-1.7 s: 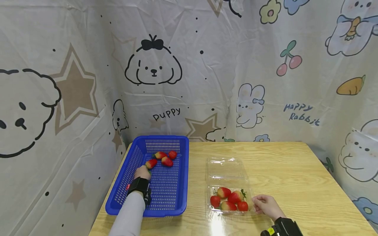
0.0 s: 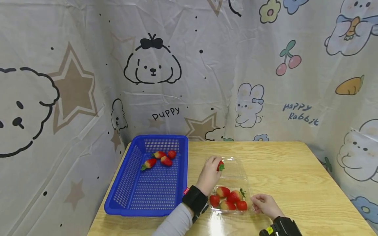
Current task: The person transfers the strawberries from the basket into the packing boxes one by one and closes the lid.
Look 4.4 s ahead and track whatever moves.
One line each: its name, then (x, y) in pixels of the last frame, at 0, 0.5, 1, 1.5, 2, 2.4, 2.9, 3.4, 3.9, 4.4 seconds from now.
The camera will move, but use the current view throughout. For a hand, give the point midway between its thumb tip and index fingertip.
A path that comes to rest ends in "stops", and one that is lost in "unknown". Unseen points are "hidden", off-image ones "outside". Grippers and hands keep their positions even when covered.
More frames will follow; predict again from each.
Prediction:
small red strawberry: (220, 166) (219, 184) hidden hidden hidden (213, 191) stops
left hand: (217, 163) (213, 179) (212, 185) (214, 190) (215, 187) (207, 152) (172, 136) (154, 158) (151, 164) (152, 165)

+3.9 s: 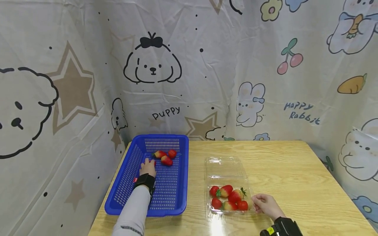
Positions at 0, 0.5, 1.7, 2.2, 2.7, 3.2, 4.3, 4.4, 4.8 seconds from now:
red and yellow strawberry: (153, 163) (154, 166) (201, 142) (226, 168) (232, 190) (232, 193) stops
left hand: (152, 163) (152, 165) (198, 141) (222, 166) (227, 187) (227, 192) (218, 175) (211, 165) (181, 136)

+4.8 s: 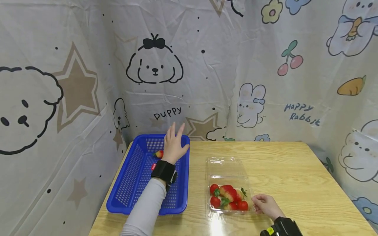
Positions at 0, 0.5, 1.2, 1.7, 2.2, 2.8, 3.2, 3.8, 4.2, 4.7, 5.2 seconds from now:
red and yellow strawberry: (170, 161) (172, 162) (170, 169) (173, 166) (190, 147) (223, 162) (227, 179) (226, 188) stops
left hand: (183, 136) (171, 159) (167, 167) (170, 164) (186, 148) (217, 159) (221, 175) (217, 183) (217, 185) (218, 186) (208, 152)

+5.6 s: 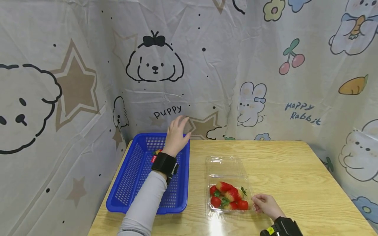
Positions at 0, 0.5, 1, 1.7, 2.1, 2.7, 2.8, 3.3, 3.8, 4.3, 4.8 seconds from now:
round red strawberry: (174, 153) (175, 153) (175, 153) (175, 159) (177, 159) (190, 140) (196, 139) (227, 153) (246, 189) (244, 195) (243, 194)
left hand: (185, 126) (176, 142) (175, 152) (173, 158) (175, 160) (187, 142) (194, 140) (226, 150) (242, 185) (240, 193) (240, 192)

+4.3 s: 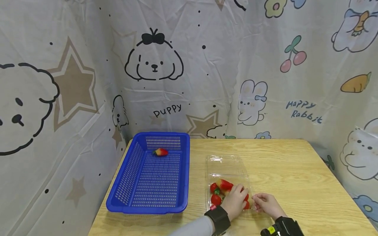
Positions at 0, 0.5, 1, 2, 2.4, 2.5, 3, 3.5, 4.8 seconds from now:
red and yellow strawberry: (161, 152) (161, 152) (161, 152) (161, 152) (161, 152) (161, 152) (164, 152) (165, 156) (207, 137)
left hand: (241, 192) (240, 192) (239, 187) (171, 127) (163, 147) (162, 150) (162, 155) (162, 156) (202, 137)

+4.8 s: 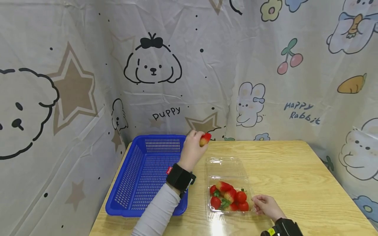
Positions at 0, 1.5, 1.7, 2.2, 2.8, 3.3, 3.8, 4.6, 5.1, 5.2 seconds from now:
red and yellow strawberry: (205, 139) (223, 195) (223, 195) (219, 195) stops
left hand: (201, 139) (217, 193) (217, 192) (205, 192) (205, 199) stops
right hand: (246, 197) (246, 196) (246, 196) (246, 197) (246, 196) (242, 162) (235, 165) (247, 161) (249, 190) (250, 192)

